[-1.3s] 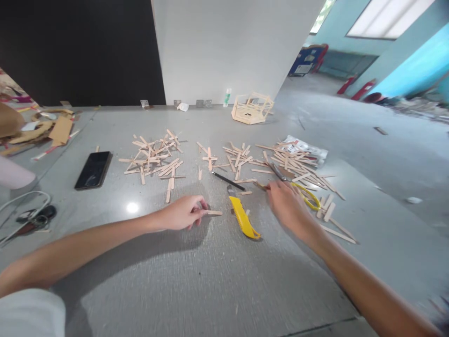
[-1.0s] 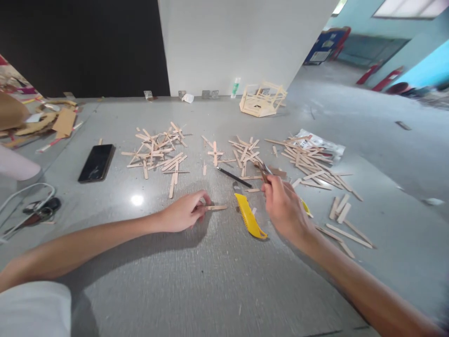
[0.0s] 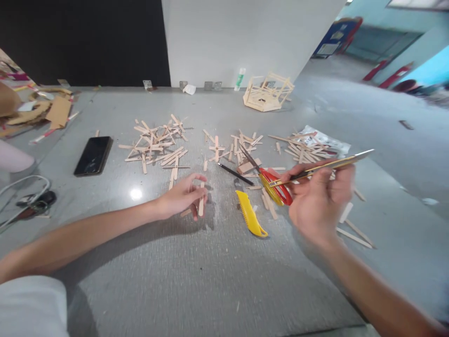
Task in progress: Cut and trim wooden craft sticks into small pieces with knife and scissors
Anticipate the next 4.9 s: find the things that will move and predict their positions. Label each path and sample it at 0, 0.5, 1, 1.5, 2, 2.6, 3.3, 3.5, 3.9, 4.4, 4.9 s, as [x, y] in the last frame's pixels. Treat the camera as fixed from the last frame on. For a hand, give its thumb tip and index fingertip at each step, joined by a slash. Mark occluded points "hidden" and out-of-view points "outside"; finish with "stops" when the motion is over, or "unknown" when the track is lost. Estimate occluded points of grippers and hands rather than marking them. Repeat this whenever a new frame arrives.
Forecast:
short wooden craft stick: [201, 201] [200, 210] [205, 201] [202, 197] [223, 194] [216, 187] [217, 190] stops
slim gold metal craft knife: [323, 168] [258, 176] [275, 181] [237, 196] [244, 183] [222, 195] [219, 194] [219, 197] [220, 199] [219, 199] [225, 201]
red-handled scissors: [267, 179] [253, 183] stops
left hand: [209, 189]/[210, 186] [207, 197]/[210, 204] [212, 206]/[215, 190] [212, 213]/[210, 174] [216, 207]/[214, 221] [207, 199]/[204, 212] [208, 201]/[202, 212] stops
right hand: [319, 164]/[318, 169] [255, 176]/[256, 177] [268, 177]/[267, 180] [229, 200]/[226, 191] [236, 189]/[236, 191] [234, 208]/[223, 190] [241, 213]/[226, 193] [233, 213]/[220, 196] [228, 212]/[217, 201] [228, 211]/[217, 199] [229, 205]/[221, 205]

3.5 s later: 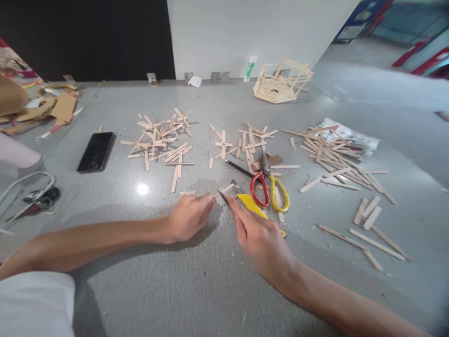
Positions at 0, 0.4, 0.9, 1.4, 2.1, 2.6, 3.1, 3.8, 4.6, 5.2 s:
short wooden craft stick: [224, 190] [223, 191] [224, 191] [224, 189] [227, 190] [232, 195] [220, 202] stops
slim gold metal craft knife: [225, 198] [225, 200] [225, 200] [232, 203] [239, 194] [247, 202] [232, 209] [226, 210] [242, 214] [256, 218]
left hand: [213, 202]/[206, 213] [211, 202]/[206, 213] [212, 201]/[206, 212] [212, 201]/[205, 213] [219, 197]/[218, 215] [225, 206]/[220, 215] [213, 205]/[200, 218] [215, 206]/[200, 216] [217, 208]/[197, 216] [217, 207]/[196, 210]
right hand: [240, 215]/[226, 196] [235, 214]/[223, 201] [235, 213]/[223, 199] [235, 206]/[228, 205] [246, 205]/[238, 196] [260, 208]/[248, 199] [248, 210]/[233, 199] [237, 212]/[229, 203] [240, 212]/[230, 202] [235, 210]/[228, 202]

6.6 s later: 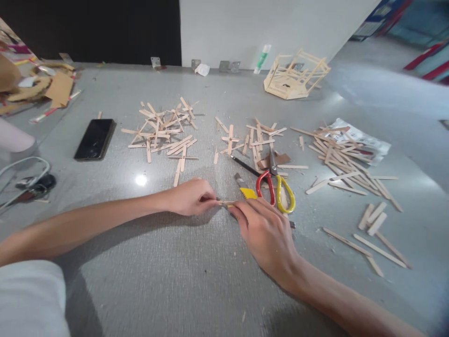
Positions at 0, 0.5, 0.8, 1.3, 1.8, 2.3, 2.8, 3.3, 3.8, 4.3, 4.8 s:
slim gold metal craft knife: [258, 215] [246, 213] [243, 212] [247, 213] [238, 225] [232, 224] [247, 221] [263, 218] [261, 220] [261, 224] [261, 227]
yellow utility knife: [251, 195] [251, 195] [257, 201] [257, 201] [259, 203] [262, 205] stops
right hand: [234, 206]/[234, 212] [233, 206]/[236, 214] [234, 207]/[235, 215] [237, 210]/[238, 213] [235, 215]/[220, 209] [233, 212]/[228, 217] [241, 199]/[241, 205] [250, 215]/[232, 206] [245, 215]/[231, 207] [244, 216]/[232, 206] [247, 219]/[232, 208]

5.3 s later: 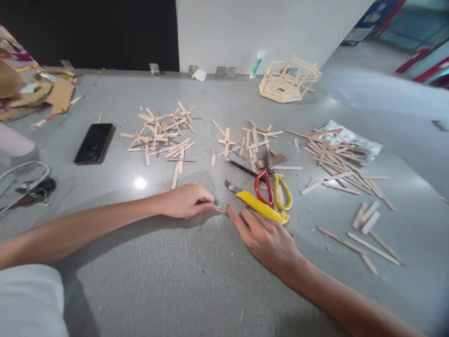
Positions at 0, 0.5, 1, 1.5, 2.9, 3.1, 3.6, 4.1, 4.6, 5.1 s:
left hand: [216, 209]/[203, 217] [214, 206]/[209, 210] [216, 206]/[208, 209] [217, 206]/[209, 210] stops
right hand: [245, 218]/[229, 207] [245, 215]/[229, 204] [240, 214]/[229, 206] [240, 214]/[230, 206] [240, 210]/[238, 209] [240, 211]/[242, 216] [245, 209]/[241, 215] stops

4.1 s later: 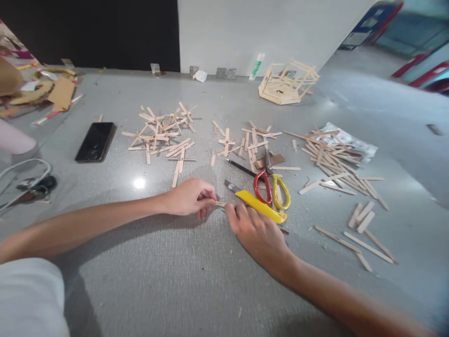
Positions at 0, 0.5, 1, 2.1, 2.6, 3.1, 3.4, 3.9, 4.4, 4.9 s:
short wooden craft stick: [220, 204] [221, 205] [220, 204] [220, 203] [219, 204] [222, 204] [222, 206] [226, 203] [245, 188] [254, 188]
slim gold metal craft knife: [256, 219] [256, 219] [256, 220] [255, 220] [255, 217] [268, 215] [275, 210] [296, 212] [289, 188] [283, 164]
left hand: [218, 204]/[212, 210] [217, 204]/[212, 209] [216, 203]/[211, 209] [219, 201]/[213, 203] [220, 201]/[212, 200] [216, 201]/[205, 212] [216, 204]/[202, 214] [217, 201]/[205, 213] [226, 190]/[219, 208] [224, 195]/[221, 216]
right hand: [240, 209]/[237, 216] [240, 209]/[238, 216] [242, 209]/[237, 215] [239, 207]/[237, 213] [235, 207]/[236, 212] [240, 204]/[239, 209] [236, 205]/[239, 208] [255, 204]/[245, 204] [283, 189]/[271, 177] [295, 176]/[289, 160]

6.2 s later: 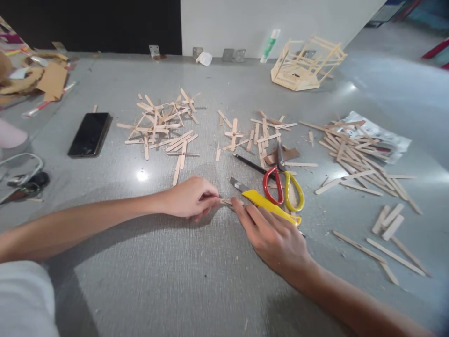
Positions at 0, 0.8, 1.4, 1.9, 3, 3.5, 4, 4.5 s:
short wooden craft stick: [227, 201] [226, 201] [226, 206] [224, 208] [224, 209] [223, 209] [222, 208] [225, 210]
slim gold metal craft knife: [265, 219] [265, 225] [266, 223] hidden [265, 230] [264, 231] [263, 230] [267, 235]
right hand: [250, 211]/[235, 200] [249, 213]/[237, 200] [247, 213]/[238, 204] [246, 212]/[235, 209] [242, 218]/[233, 207] [245, 219]/[234, 210] [244, 216]/[235, 208] [241, 222]/[236, 211]

